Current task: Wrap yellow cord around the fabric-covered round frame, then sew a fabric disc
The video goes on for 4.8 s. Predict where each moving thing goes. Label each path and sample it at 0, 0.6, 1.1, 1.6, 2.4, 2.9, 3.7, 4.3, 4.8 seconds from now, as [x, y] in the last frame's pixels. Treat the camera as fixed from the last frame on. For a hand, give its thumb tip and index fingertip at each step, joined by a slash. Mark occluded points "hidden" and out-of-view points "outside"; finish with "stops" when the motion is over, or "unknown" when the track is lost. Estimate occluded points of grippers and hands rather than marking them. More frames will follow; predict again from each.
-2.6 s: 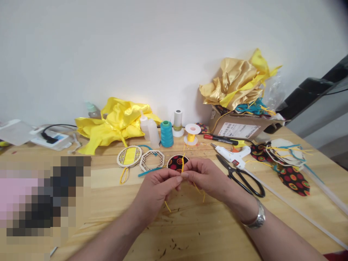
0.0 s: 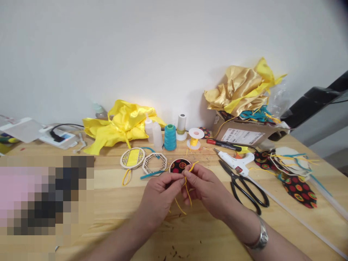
left hand: [187, 178]/[194, 180] [187, 178]/[191, 180] [185, 177]/[188, 185] [185, 176]/[187, 183] [191, 186]/[189, 189] [186, 179]/[192, 176] [183, 175]/[184, 178] [179, 172]/[179, 174] [184, 175]/[185, 176]
right hand: [183, 171]/[185, 178] [186, 172]/[191, 179] [185, 172]/[185, 178] [186, 174]/[189, 181] [186, 175]/[190, 181] [185, 176]/[187, 181] [186, 173]/[184, 177] [178, 205]/[175, 206] [186, 169]/[184, 173]

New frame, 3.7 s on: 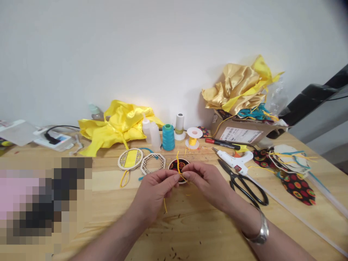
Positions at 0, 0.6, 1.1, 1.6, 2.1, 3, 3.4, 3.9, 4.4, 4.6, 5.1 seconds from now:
yellow braided cord: [179, 173] [177, 175] [181, 175] [185, 176] [185, 176] [189, 173] [188, 173] [185, 175] [185, 177] [185, 176] [178, 173]
left hand: [181, 175]/[183, 178] [177, 172]/[178, 174] [182, 176]/[183, 177] [184, 178]/[188, 182] [185, 178]/[190, 182] [181, 180]/[185, 184] [187, 194]/[195, 199] [185, 179]/[187, 180] [187, 181]/[187, 186] [187, 183]/[187, 186] [180, 174]/[181, 177]
right hand: [184, 173]/[182, 178] [177, 206]/[174, 207] [184, 169]/[183, 173] [185, 172]/[187, 178] [185, 171]/[187, 179] [192, 167]/[195, 173] [187, 169]/[191, 179] [185, 176]/[189, 183] [186, 178]/[189, 184] [185, 178]/[188, 184] [188, 171]/[189, 180]

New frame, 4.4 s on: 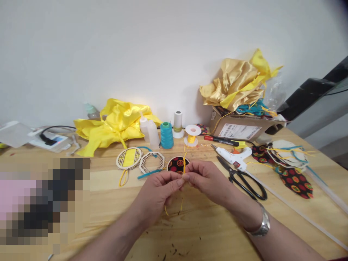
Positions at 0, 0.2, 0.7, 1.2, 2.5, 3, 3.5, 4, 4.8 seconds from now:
yellow braided cord: [184, 174] [184, 174] [177, 171] [175, 172] [185, 174] [180, 173] stops
left hand: [186, 179]/[186, 184] [186, 180]/[186, 184] [179, 172]/[180, 175] [176, 170]/[176, 175] [184, 176]/[186, 182] [181, 174]/[183, 181] [181, 172]/[184, 181] [180, 179]/[182, 186] [180, 175]/[182, 170]
right hand: [185, 175]/[188, 181] [184, 176]/[187, 181] [186, 169]/[188, 178] [176, 202]/[177, 203] [182, 169]/[186, 177] [180, 173]/[181, 178] [184, 171]/[184, 176] [186, 166]/[185, 171] [183, 172]/[185, 177]

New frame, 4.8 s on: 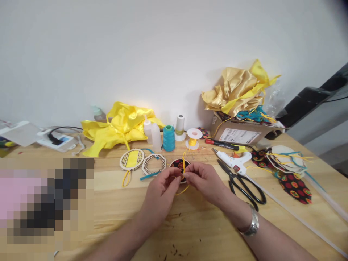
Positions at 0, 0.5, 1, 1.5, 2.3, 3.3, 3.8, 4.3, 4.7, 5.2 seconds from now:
left hand: [182, 177]/[184, 172] [183, 179]/[188, 181] [185, 178]/[187, 184] [180, 174]/[183, 178] [178, 173]/[178, 174] [185, 178]/[188, 180] [186, 178]/[189, 184] [185, 177]/[186, 185] [181, 177]/[183, 183] [189, 192]/[193, 195]
right hand: [185, 174]/[186, 179] [184, 175]/[184, 179] [184, 176]/[186, 180] [185, 174]/[181, 177] [181, 196]/[175, 193] [184, 172]/[189, 179] [184, 170]/[188, 178] [185, 176]/[188, 180] [190, 168]/[190, 173] [186, 171]/[190, 177]

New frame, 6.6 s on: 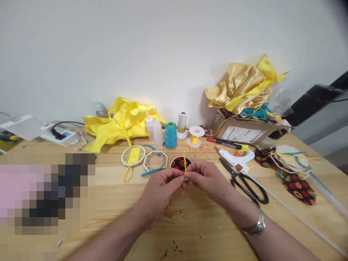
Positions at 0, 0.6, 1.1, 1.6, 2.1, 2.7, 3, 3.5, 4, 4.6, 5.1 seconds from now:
yellow braided cord: [185, 173] [184, 173] [178, 168] [177, 170] [180, 171] [186, 172] [174, 165] [172, 165] [173, 165] [180, 171] [186, 172]
left hand: [187, 175]/[187, 182] [186, 176]/[188, 181] [180, 168]/[182, 172] [178, 168]/[179, 173] [182, 171]/[179, 176] [186, 176]/[187, 180] [175, 165]/[174, 169] [173, 163]/[172, 167] [174, 163]/[172, 167] [180, 170]/[180, 177] [186, 176]/[187, 182]
right hand: [185, 174]/[187, 177] [184, 173]/[186, 177] [186, 171]/[184, 177] [183, 191]/[179, 191] [187, 167]/[185, 171] [183, 172]/[187, 178] [189, 168]/[189, 162] [181, 186]/[182, 157] [181, 179]/[184, 155] [187, 165]/[182, 166] [184, 170]/[189, 178]

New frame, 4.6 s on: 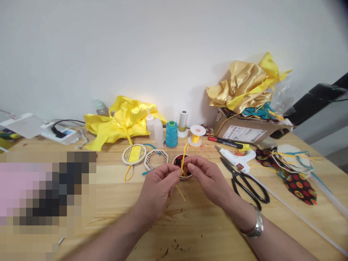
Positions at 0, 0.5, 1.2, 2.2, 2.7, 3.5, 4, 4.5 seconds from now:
yellow braided cord: [182, 170] [187, 171] [187, 172] [189, 168] [190, 169] [187, 171] [187, 172] [182, 169]
left hand: [182, 168]/[181, 176] [187, 175]/[188, 181] [187, 174]/[189, 181] [183, 172]/[185, 177] [189, 181]/[195, 185] [188, 176]/[191, 178] [189, 176]/[190, 180] [183, 171]/[184, 177]
right hand: [189, 164]/[184, 165] [186, 169]/[190, 177] [187, 167]/[189, 175] [193, 165]/[194, 172] [188, 168]/[191, 176] [187, 173]/[188, 178] [187, 173]/[190, 178] [190, 169]/[188, 172]

